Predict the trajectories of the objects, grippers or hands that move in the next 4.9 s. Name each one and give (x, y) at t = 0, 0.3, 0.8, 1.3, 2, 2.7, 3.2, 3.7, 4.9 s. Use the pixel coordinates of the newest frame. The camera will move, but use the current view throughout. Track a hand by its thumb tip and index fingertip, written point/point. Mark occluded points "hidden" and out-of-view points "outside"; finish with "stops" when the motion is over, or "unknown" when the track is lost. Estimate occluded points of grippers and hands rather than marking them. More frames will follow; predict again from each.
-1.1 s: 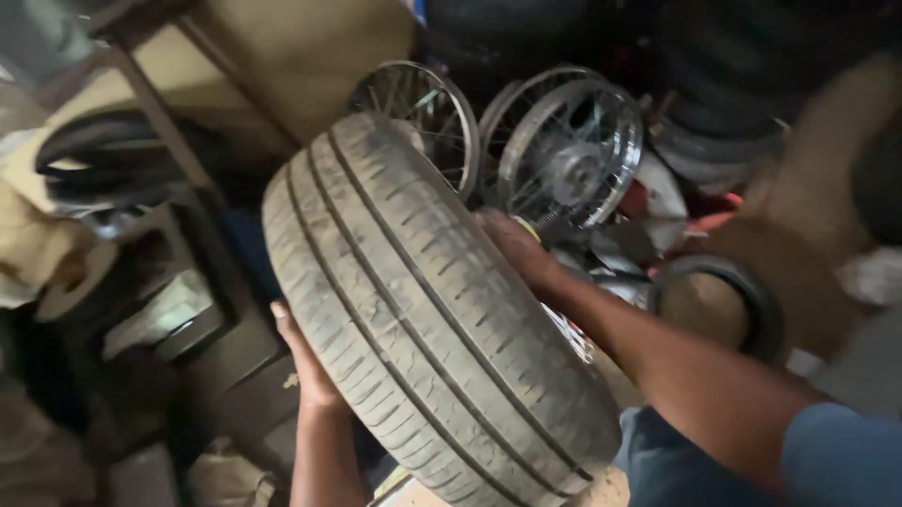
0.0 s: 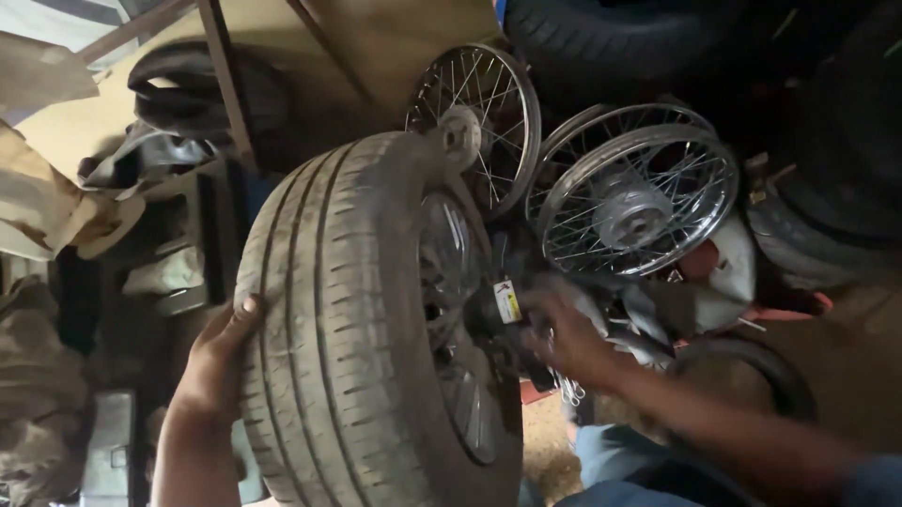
car wheel with dusty tire: (378, 324) (379, 312) (375, 306) (378, 315) (337, 353) (334, 367) (311, 385) (313, 366) (286, 428)
black wing nut with yellow-white label: (500, 306) (503, 297) (502, 307) (502, 301) (497, 288) (475, 300) (483, 294) (465, 288) (473, 285)
left hand: (252, 298)/(276, 291) (249, 300)/(271, 301) (238, 277)/(256, 283) (239, 279)/(245, 284) (205, 275)/(214, 272) (210, 267)/(190, 275) (176, 284)/(170, 288) (192, 294)/(176, 296) (228, 475)/(156, 450)
right hand: (515, 343)/(517, 302) (502, 341)/(498, 320) (540, 338)/(532, 354) (511, 267)/(501, 256) (480, 215)/(476, 211) (455, 224)/(466, 219) (502, 325)/(495, 326) (436, 205)/(462, 209) (516, 342)/(506, 368)

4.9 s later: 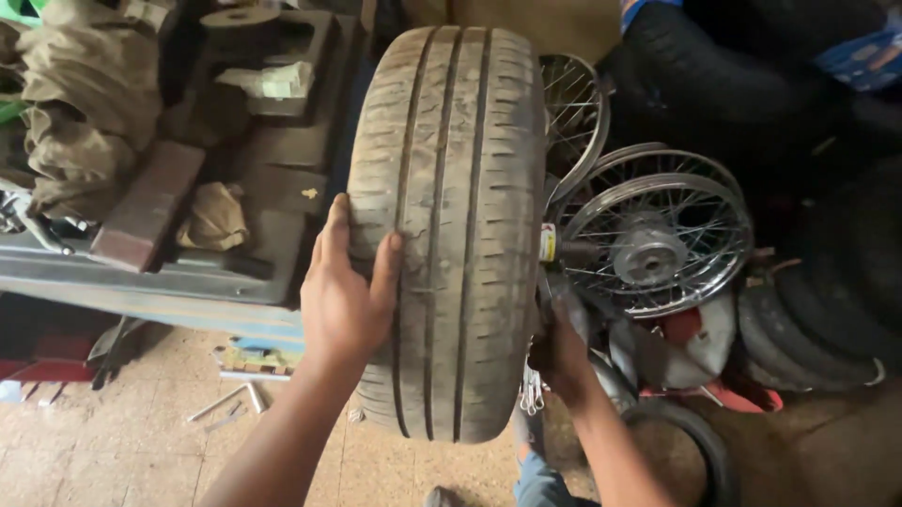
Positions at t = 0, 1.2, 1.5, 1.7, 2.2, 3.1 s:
car wheel with dusty tire: (448, 232) (472, 230) (478, 233) (484, 232) (465, 245) (469, 168)
left hand: (397, 240)/(340, 198) (423, 343)/(359, 290) (427, 359)/(364, 305) (423, 420)/(369, 367) (407, 270)/(362, 232) (422, 322)/(367, 267)
right hand: (561, 310)/(542, 328) (585, 166)/(598, 174) (570, 155)/(563, 168) (583, 155)/(575, 166) (568, 184)/(562, 185) (591, 136)/(598, 142)

